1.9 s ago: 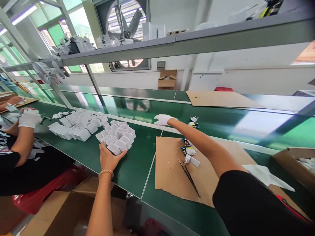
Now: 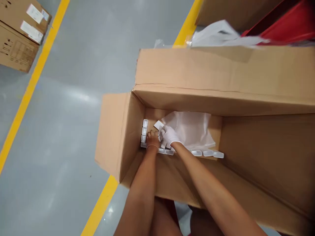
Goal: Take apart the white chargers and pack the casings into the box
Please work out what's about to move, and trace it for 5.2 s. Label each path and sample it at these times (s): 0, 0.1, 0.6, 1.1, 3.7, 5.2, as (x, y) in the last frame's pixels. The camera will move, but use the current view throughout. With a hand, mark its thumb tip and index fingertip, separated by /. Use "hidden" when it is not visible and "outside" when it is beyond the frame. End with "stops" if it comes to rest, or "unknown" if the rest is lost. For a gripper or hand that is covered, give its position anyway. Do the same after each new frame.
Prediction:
white charger casing: (158, 125) (158, 126) (158, 123) (150, 124) (150, 124) hidden
left hand: (159, 139)/(156, 133) (159, 137)/(157, 134) (157, 136)/(155, 133) (152, 135)/(151, 132) (149, 128)/(149, 123) unknown
right hand: (160, 131)/(163, 130) (158, 129)/(162, 126) (161, 126)/(162, 120) (148, 125)/(151, 124) (153, 127)/(154, 126) unknown

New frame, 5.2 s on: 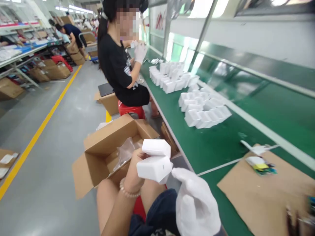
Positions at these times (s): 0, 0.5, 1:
white charger casing: (155, 168) (215, 146) (232, 153)
white charger casing: (157, 148) (233, 136) (259, 126)
left hand: (164, 159)/(161, 151) (216, 136)/(220, 140) (220, 147)/(232, 139)
right hand: (180, 196)/(186, 181) outside outside/(275, 220)

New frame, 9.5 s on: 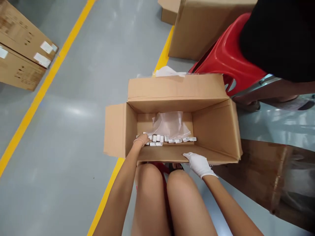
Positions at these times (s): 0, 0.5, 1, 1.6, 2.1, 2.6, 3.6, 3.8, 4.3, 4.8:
left hand: (151, 138)/(149, 136) (150, 129)/(147, 126) (150, 133)/(147, 132) (149, 132)/(147, 131) (157, 138)/(156, 135) (156, 137)/(155, 134) (161, 138)/(160, 136) (161, 135)/(159, 134) (163, 134)/(161, 132) (165, 136)/(163, 134)

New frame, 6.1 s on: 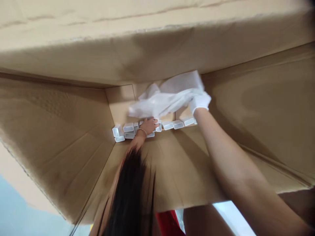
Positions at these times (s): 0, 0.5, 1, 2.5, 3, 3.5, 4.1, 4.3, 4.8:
translucent plastic sheet: hidden (201, 91) (212, 96) stops
row of white casings: (143, 127) (139, 129) (137, 130) (141, 127) (169, 150) hidden hidden hidden hidden
left hand: (156, 131)/(157, 127) (157, 131)/(157, 127) (128, 129)/(125, 127) (140, 129)/(132, 125) (174, 172)/(147, 135) unknown

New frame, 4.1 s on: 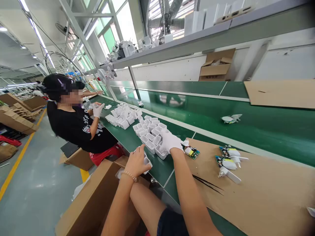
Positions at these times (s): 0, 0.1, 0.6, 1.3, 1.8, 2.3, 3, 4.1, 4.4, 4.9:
row of white casings: (157, 154) (159, 150) (158, 133) (150, 138) hidden hidden hidden hidden hidden hidden
small bunch of white casings: (135, 195) (135, 195) (135, 195) (135, 195) (135, 195) (135, 200) (138, 197) (134, 204) stops
left hand: (147, 164)/(146, 146) (140, 158)/(140, 141) (145, 148)/(140, 135) (124, 175)/(118, 171) outside outside (126, 233)/outside (125, 233)/outside stops
right hand: (159, 142)/(163, 136) (164, 140)/(166, 134) (176, 124)/(170, 120) (145, 123)/(139, 113) unknown

